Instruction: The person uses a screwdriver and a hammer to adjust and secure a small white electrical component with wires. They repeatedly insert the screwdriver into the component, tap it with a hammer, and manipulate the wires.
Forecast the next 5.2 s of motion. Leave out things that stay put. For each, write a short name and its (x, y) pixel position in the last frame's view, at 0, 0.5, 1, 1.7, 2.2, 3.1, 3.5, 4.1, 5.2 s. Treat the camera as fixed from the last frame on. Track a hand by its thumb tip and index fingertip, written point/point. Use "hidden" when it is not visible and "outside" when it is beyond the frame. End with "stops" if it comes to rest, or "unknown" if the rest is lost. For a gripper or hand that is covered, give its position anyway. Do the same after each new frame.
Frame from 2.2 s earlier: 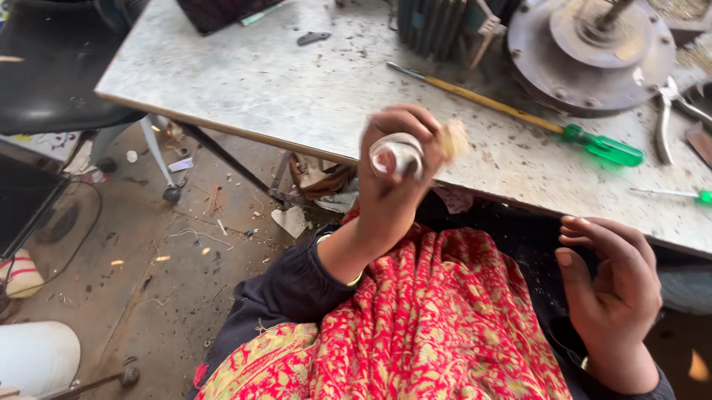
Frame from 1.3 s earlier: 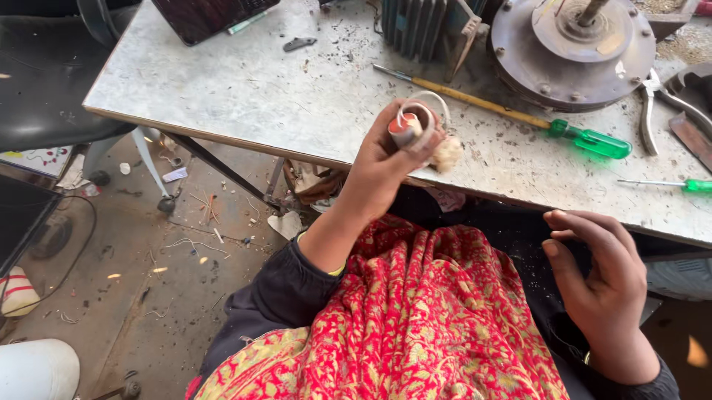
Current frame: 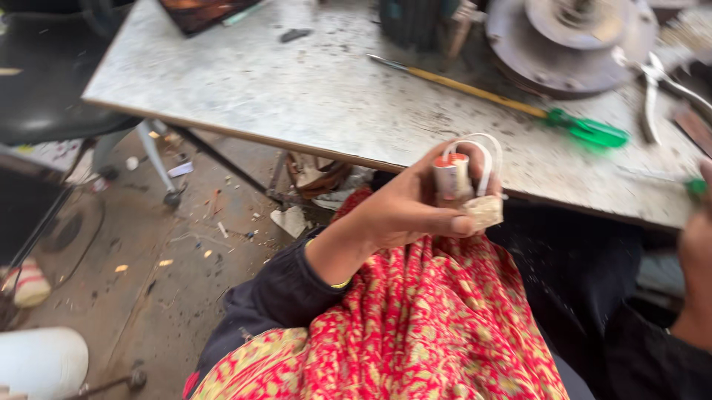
white capacitor with wires and terminal block: (458, 186) (435, 165) (425, 174) (427, 182) (421, 190) (430, 185) (429, 180) (443, 183) (437, 250)
small green-handled screwdriver: hidden (551, 256) (519, 290) (525, 283) (518, 281) (511, 256) (505, 239) (522, 273) (520, 261)
left hand: (465, 227)/(473, 173) (449, 192)/(444, 147) (444, 211)/(442, 162) (446, 229)/(438, 169) (443, 248)/(438, 186) (453, 228)/(450, 172) (453, 210)/(449, 148) (462, 223)/(470, 161) (457, 274)/(445, 246)

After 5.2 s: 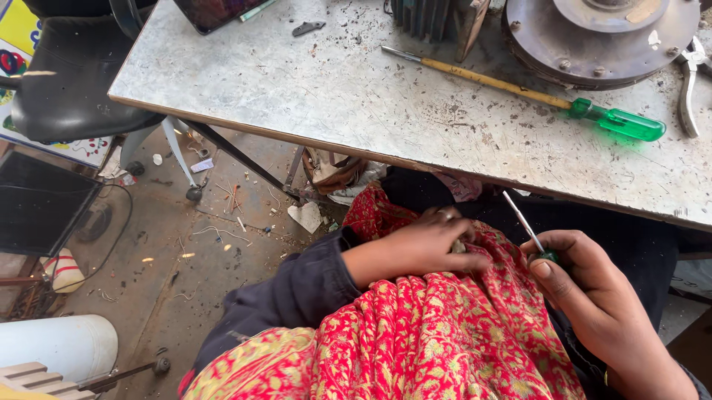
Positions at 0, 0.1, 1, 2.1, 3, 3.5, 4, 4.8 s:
white capacitor with wires and terminal block: (456, 242) (449, 243) (452, 218) (447, 176) (470, 187) (457, 180) stops
small green-handled screwdriver: (545, 256) (543, 254) (554, 247) (541, 265) (499, 252) (541, 234) (562, 262) (541, 271)
left hand: (477, 267)/(465, 238) (461, 270)/(456, 244) (446, 251)/(467, 203) (447, 141)/(483, 138) (474, 190)/(487, 179) (467, 155)/(471, 177) (472, 165)/(472, 172) (482, 178)/(477, 178)
right hand: (539, 266)/(528, 248) (538, 265)/(526, 248) (548, 259)/(539, 240) (534, 278)/(526, 250) (498, 268)/(490, 229) (528, 245)/(534, 214) (551, 278)/(559, 240) (537, 289)/(531, 250)

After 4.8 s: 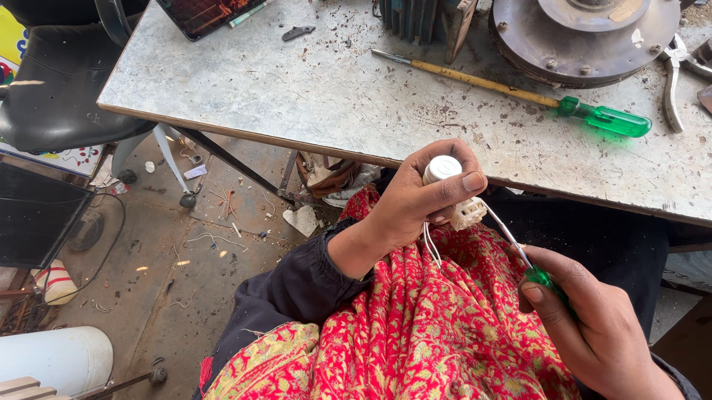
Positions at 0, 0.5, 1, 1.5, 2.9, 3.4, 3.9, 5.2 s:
white capacitor with wires and terminal block: (451, 188) (450, 189) (451, 187) (449, 184) (446, 179) (446, 178) (445, 185) (354, 222)
small green-handled screwdriver: (534, 272) (534, 273) (534, 273) (532, 272) (526, 277) (520, 282) (518, 281) (633, 362)
left hand: (474, 180)/(469, 180) (474, 180)/(470, 180) (474, 178)/(469, 179) (470, 175)/(466, 177) (464, 162)/(461, 166) (465, 159)/(462, 170) (471, 172)/(461, 173) (370, 208)/(367, 209)
right hand: (531, 290)/(524, 251) (529, 289)/(523, 251) (529, 289)/(523, 250) (530, 291)/(524, 252) (525, 294)/(515, 254) (521, 300)/(510, 262) (530, 287)/(500, 263) (615, 347)/(621, 330)

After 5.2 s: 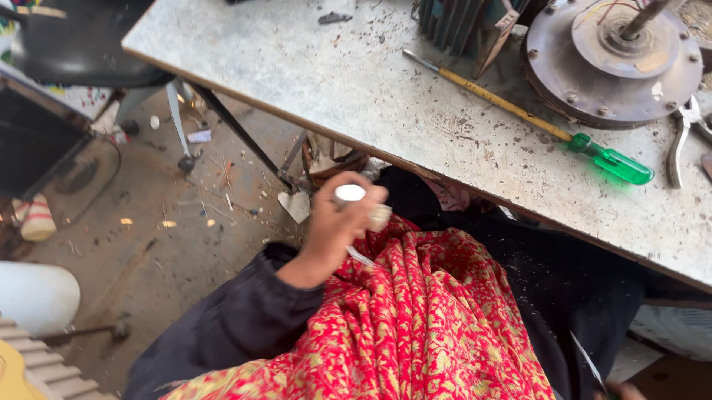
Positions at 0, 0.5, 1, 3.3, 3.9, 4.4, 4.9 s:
white capacitor with wires and terminal block: (357, 206) (249, 210) (245, 237) (299, 217) (217, 265) (192, 274) (301, 206)
small green-handled screwdriver: (601, 389) hidden hidden hidden (594, 381) (601, 394) outside
left hand: (376, 194)/(371, 195) (244, 190)/(249, 200) (241, 210)/(247, 219) (300, 195)/(296, 210) (213, 239)/(216, 258) (181, 243)/(193, 264) (308, 190)/(310, 196)

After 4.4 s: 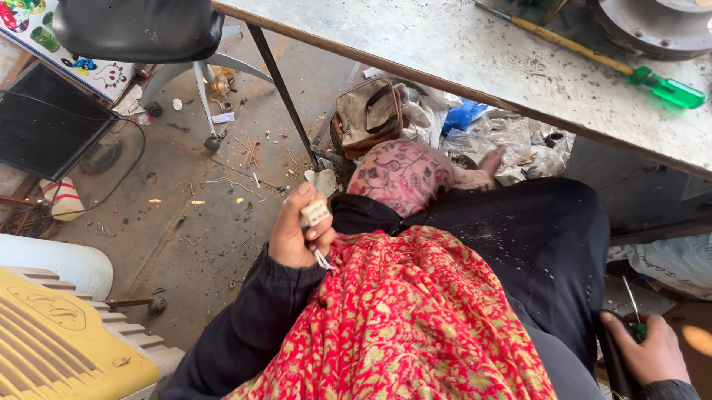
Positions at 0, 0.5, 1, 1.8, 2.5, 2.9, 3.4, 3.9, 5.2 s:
white capacitor with wires and terminal block: (311, 213) (403, 155) (433, 117) (442, 161) (444, 181) (429, 177) (440, 184) (443, 184) (451, 200)
small green-handled screwdriver: (639, 328) (698, 341) (548, 215) (506, 267) (501, 275) (504, 266) (504, 276) (497, 281) (508, 279)
left hand: (304, 187)/(310, 206) (410, 140)/(409, 147) (440, 95)/(439, 108) (452, 139)/(449, 147) (462, 166)/(449, 174) (454, 173)/(437, 172) (469, 189)/(449, 179) (473, 189)/(454, 179) (468, 200)/(454, 185)
right hand: (601, 317)/(643, 321) (655, 314)/(679, 307) (549, 229)/(539, 201) (518, 277)/(486, 256) (516, 279)/(475, 269) (523, 262)/(483, 268) (515, 275)/(469, 267) (504, 289)/(474, 262) (504, 296)/(503, 245)

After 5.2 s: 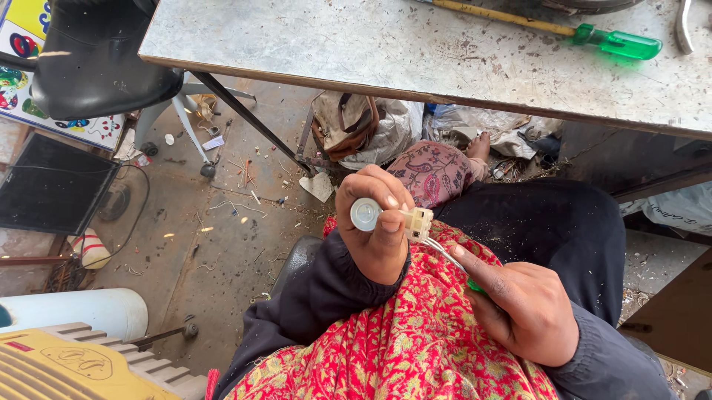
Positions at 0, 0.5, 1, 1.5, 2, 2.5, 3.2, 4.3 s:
white capacitor with wires and terminal block: (384, 219) (400, 190) (408, 183) (410, 185) (409, 184) (405, 186) (396, 216) (441, 222)
small green-handled screwdriver: (473, 280) (480, 271) (494, 251) (489, 258) (483, 260) (483, 259) (482, 261) (477, 297)
left hand: (396, 218)/(388, 200) (389, 173)/(403, 178) (411, 154)/(415, 173) (421, 161)/(423, 173) (427, 169)/(420, 176) (428, 170)/(416, 174) (440, 211)/(412, 207) (461, 236)/(461, 226)
right hand: (475, 297)/(460, 248) (470, 286)/(468, 238) (488, 263)/(487, 221) (491, 274)/(480, 232) (493, 282)/(477, 235) (494, 285)/(477, 238) (494, 294)/(478, 253) (505, 325)/(475, 302)

